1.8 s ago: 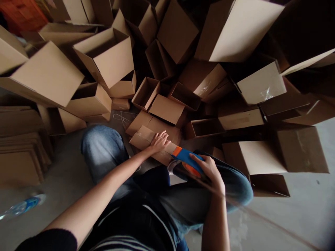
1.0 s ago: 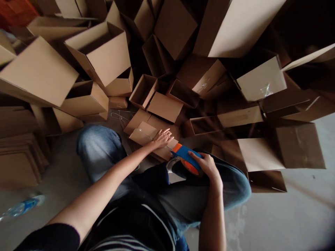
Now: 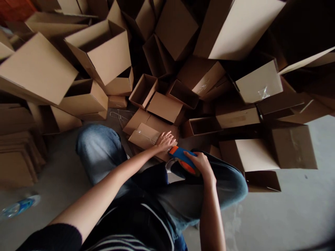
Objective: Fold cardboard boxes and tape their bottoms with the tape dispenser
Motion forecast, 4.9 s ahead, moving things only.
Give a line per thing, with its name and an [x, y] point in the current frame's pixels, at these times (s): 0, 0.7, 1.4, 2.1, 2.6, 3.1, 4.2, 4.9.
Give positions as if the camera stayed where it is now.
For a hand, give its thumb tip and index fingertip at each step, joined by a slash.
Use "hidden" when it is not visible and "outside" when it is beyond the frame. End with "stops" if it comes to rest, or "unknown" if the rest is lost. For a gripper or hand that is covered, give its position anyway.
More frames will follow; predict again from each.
blue and orange tape dispenser: [184, 160] [182, 159] [182, 153] [170, 144] [168, 145] [169, 146] [191, 162] [184, 158]
small brown cardboard box: [149, 140] [150, 141] [149, 132] [145, 126] stops
left hand: [173, 141]/[174, 140] [165, 152]/[168, 133] [148, 149]/[169, 134] [162, 129]/[160, 120] [164, 125]/[164, 122] [163, 126]/[163, 123] [165, 127]/[165, 123] [168, 131]/[164, 121]
right hand: [184, 152]/[188, 155] [184, 152]/[187, 157] [184, 146]/[185, 152] [172, 140]/[175, 144] [164, 152]/[175, 146] [167, 155]/[174, 151] [190, 169]/[194, 156] [183, 164]/[188, 155]

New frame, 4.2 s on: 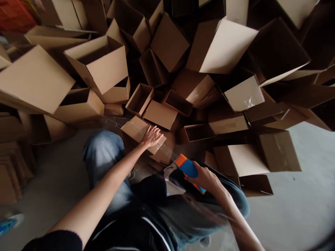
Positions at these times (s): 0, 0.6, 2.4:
blue and orange tape dispenser: [187, 169] [181, 166] [163, 151]
left hand: [162, 135]/[161, 130] [164, 139]/[160, 128] [166, 138]/[167, 135]
right hand: [187, 177]/[190, 164] [180, 172]/[185, 162] [159, 153]/[166, 150]

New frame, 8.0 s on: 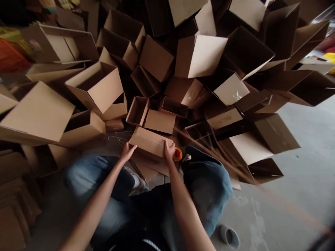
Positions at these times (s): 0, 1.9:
small brown cardboard box: [150, 143] [156, 153]
left hand: [136, 145]/[133, 142] [137, 143]/[137, 151]
right hand: [166, 140]/[171, 142] [180, 150]/[175, 148]

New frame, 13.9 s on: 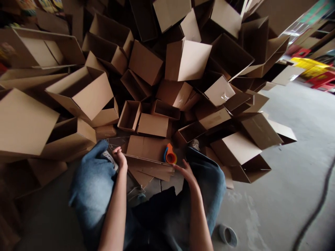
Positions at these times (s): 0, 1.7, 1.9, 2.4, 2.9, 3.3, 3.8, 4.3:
foldable brown cardboard box: [148, 165] [149, 162] [149, 162] [150, 162] [156, 164] [154, 163] [152, 164] [147, 161]
left hand: [120, 150]/[119, 148] [131, 146]/[125, 145] [134, 148]/[127, 144] [135, 150]/[128, 144] [148, 156]/[145, 151] [135, 153]/[132, 157] [131, 157]/[124, 163] [124, 152]/[120, 161]
right hand: [173, 164]/[180, 160] [168, 160]/[174, 164] [170, 160]/[177, 164] [172, 161]/[179, 164] [175, 156]/[176, 160] [180, 156]/[176, 156] unknown

